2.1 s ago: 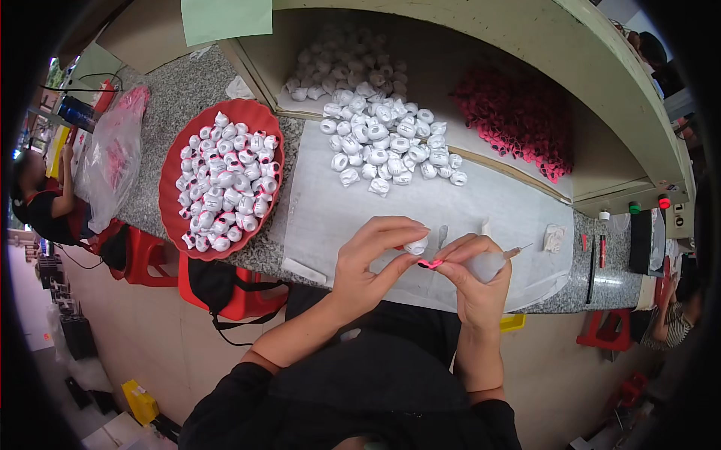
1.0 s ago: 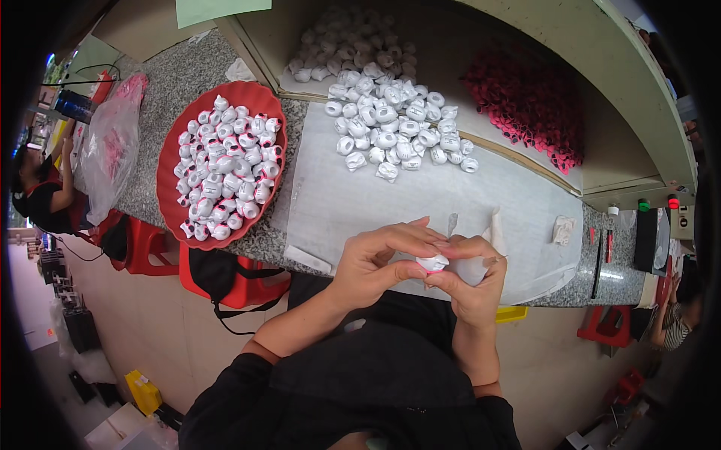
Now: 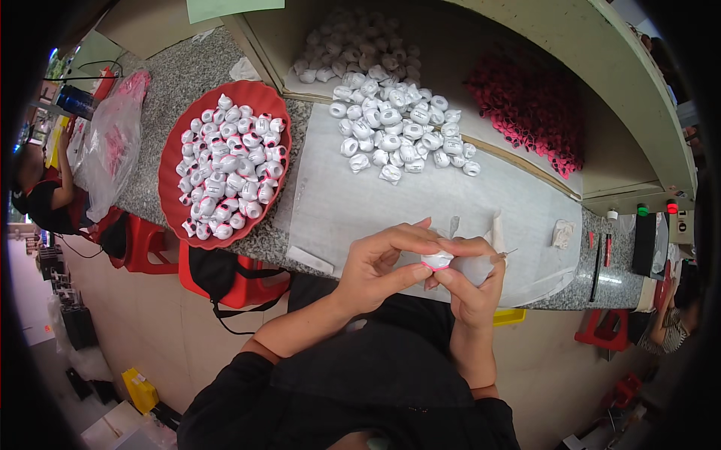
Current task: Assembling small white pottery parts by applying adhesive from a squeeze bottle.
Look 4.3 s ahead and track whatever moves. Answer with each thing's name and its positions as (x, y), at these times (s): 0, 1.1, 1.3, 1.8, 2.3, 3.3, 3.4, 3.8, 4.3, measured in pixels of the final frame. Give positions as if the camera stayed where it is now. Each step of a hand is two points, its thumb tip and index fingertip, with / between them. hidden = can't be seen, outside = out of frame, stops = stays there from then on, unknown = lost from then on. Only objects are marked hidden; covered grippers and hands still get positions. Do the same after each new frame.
translucent glue squeeze bottle: (474, 268) (490, 248) (495, 255) (545, 284) (502, 314) (500, 316) (499, 316) (494, 318) (531, 234)
small white pottery part: (391, 173) (388, 176) (390, 177) (435, 233) (436, 240) (437, 246) (437, 248) (436, 247) (396, 202)
left hand: (423, 275)/(432, 251) (378, 189)/(384, 171) (381, 187)/(389, 171) (425, 242)/(432, 220) (428, 259)/(432, 220) (430, 266)/(437, 229) (432, 268)/(438, 232) (430, 267)/(439, 236) (394, 228)/(393, 187)
right hand: (438, 273)/(443, 246) (478, 261)/(496, 215) (496, 272)/(503, 233) (546, 305)/(561, 269) (479, 339)/(522, 307) (458, 333)/(520, 313) (475, 337)/(516, 311) (468, 338)/(512, 312) (521, 236)/(542, 224)

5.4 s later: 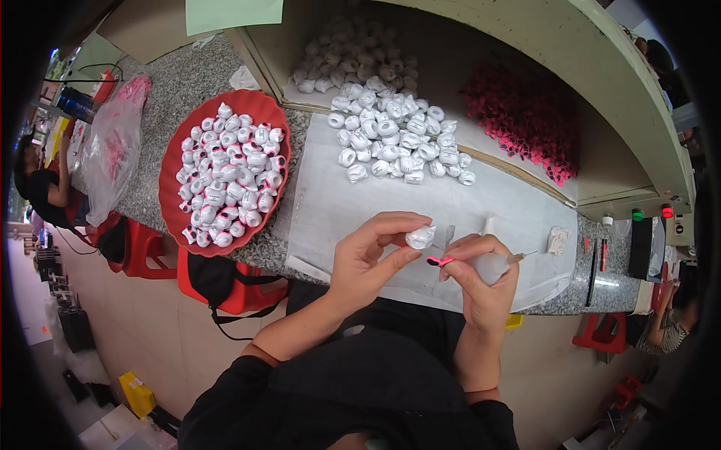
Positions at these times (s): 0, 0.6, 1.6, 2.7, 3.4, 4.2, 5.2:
translucent glue squeeze bottle: (492, 265) (471, 268) (467, 277) (490, 262) (526, 280) (484, 316) (482, 316)
small white pottery part: (420, 237) (425, 253) (428, 270) hidden hidden hidden hidden
small pink and black insert: (438, 261) (425, 262) (429, 278) hidden hidden hidden hidden
left hand: (413, 255)/(415, 223) (418, 272)/(421, 245) (418, 282)/(420, 266) (404, 176)/(420, 164) (414, 246)/(420, 221) unknown
right hand: (447, 265)/(457, 258) (434, 267)/(448, 257) (423, 286)/(437, 264) (490, 272)/(490, 245) (525, 291)/(541, 261) (457, 331)/(500, 310) (455, 329)/(498, 312)

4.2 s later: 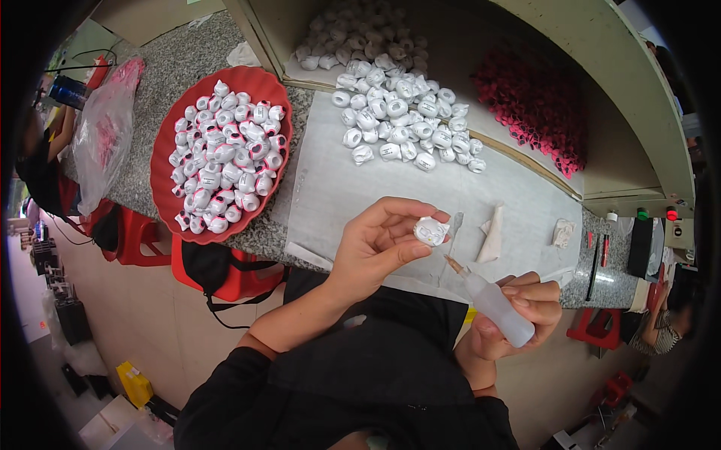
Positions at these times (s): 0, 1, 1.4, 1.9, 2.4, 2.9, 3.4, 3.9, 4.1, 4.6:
translucent glue squeeze bottle: (499, 310) (497, 311) (496, 312) (534, 167) (500, 108) (525, 144) (490, 246) (471, 258) (479, 264) (479, 265)
small white pottery part: hidden (434, 238) (433, 235) (391, 191) (407, 196) (412, 202) (434, 229) (437, 243) (444, 257) (444, 258)
small pink and black insert: hidden hidden hidden hidden hidden (487, 127) (438, 238) (438, 255) (439, 266) (439, 266)
right hand: (472, 327)/(515, 305) (470, 325)/(513, 307) (470, 328)/(512, 309) (520, 170)/(531, 149) (485, 111)/(494, 99) (501, 141)/(504, 140) (450, 243)/(459, 237) (433, 262)/(447, 233) (436, 269)/(447, 244) (436, 275)/(447, 248)

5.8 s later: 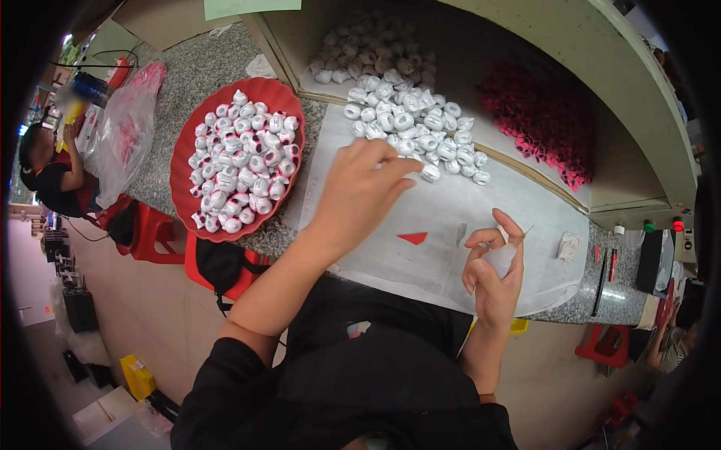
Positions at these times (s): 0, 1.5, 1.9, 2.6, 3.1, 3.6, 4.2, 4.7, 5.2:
translucent glue squeeze bottle: (498, 260) (495, 316) (499, 315) (495, 313) (495, 312) (529, 143) (522, 138) (500, 271) (490, 269)
small white pottery part: (430, 173) (430, 236) (430, 237) (432, 242) (432, 239) (387, 190) (393, 201) (437, 238) (443, 248)
small pink and black insert: hidden hidden hidden hidden hidden hidden (495, 122) (444, 261) (441, 256)
left hand: (401, 187)/(408, 173) (428, 257)/(432, 219) (428, 259)/(432, 221) (432, 269)/(439, 232) (430, 262)/(442, 233) (389, 217)/(385, 175) (396, 223)/(393, 183) (429, 254)/(438, 226) (433, 266)/(443, 240)
right hand: (473, 263)/(494, 216) (467, 335)/(518, 310) (473, 333)/(518, 315) (470, 329)/(516, 312) (471, 326)/(513, 309) (510, 147)/(517, 134) (500, 135)/(499, 124) (458, 266)/(465, 259) (451, 262)/(467, 248)

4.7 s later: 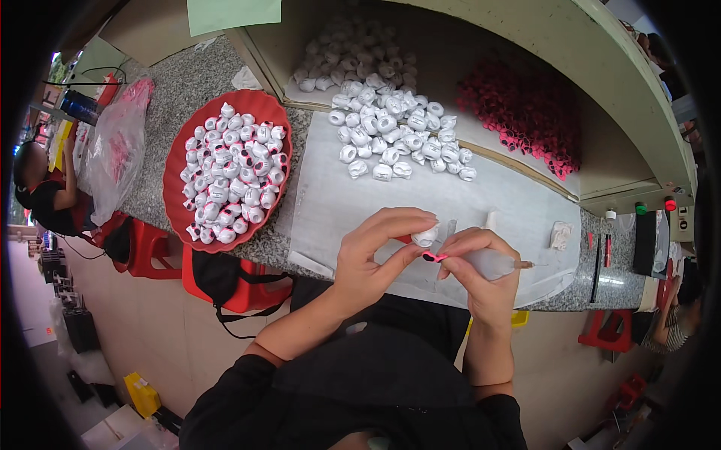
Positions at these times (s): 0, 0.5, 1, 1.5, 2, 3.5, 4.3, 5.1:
translucent glue squeeze bottle: (490, 264) (480, 263) (476, 274) (478, 276) (466, 243) (492, 310) (494, 308) (485, 311)
small white pottery part: (425, 235) (431, 245) (434, 265) (439, 266) hidden hidden hidden hidden
small pink and black insert: (434, 258) (430, 254) (431, 272) (434, 271) hidden hidden hidden hidden
small white pottery part: (402, 170) (402, 170) (402, 170) (402, 170) (402, 170) (422, 239) stops
left hand: (418, 252)/(426, 224) (423, 263)/(431, 237) (423, 277)/(428, 261) (430, 277)/(437, 262) (269, 203)/(257, 183) (418, 257)/(423, 228) (422, 261)/(423, 221) (422, 263)/(429, 229)
right hand: (448, 262)/(454, 254) (441, 259)/(455, 244) (430, 280)/(442, 257) (434, 280)/(446, 260) (435, 252)/(446, 209) (466, 333)/(513, 302) (470, 331)/(513, 303) (460, 332)/(505, 306)

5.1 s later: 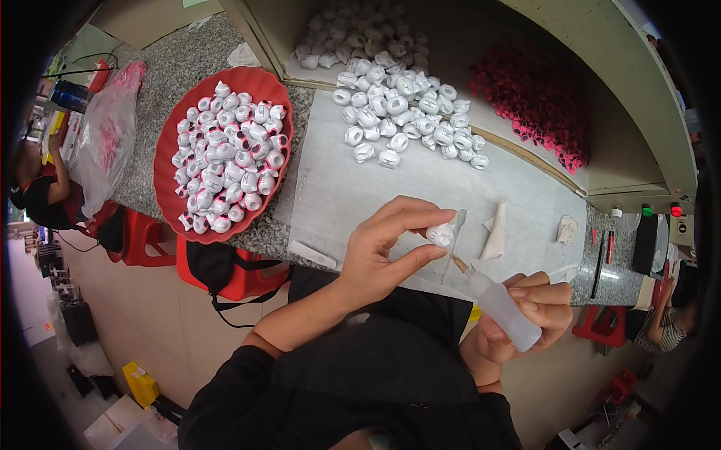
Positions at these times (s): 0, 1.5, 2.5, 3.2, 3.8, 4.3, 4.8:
translucent glue squeeze bottle: (505, 312) (523, 229) (489, 247) (518, 245) (490, 291) (545, 276) (498, 293)
small white pottery part: (440, 234) (420, 206) (446, 233) (451, 237) (459, 250) (452, 235) (448, 241)
small pink and black insert: hidden (466, 222) (446, 243) (451, 244) (451, 242) (450, 242) hidden
folded white tissue: (495, 233) (495, 233) (495, 233) (500, 223) (469, 233) (514, 234) (468, 235)
left hand: (434, 256)/(444, 221) (416, 227)/(415, 191) (439, 254)/(443, 219) (449, 254)/(457, 229) (452, 259)/(459, 232) (442, 253)/(452, 221) (446, 254)/(455, 223)
right hand: (479, 335)/(523, 306) (479, 221)/(486, 216) (451, 248)/(461, 215) (493, 236)/(499, 223) (472, 263)/(478, 254) (525, 254)/(528, 248) (471, 261)/(479, 251)

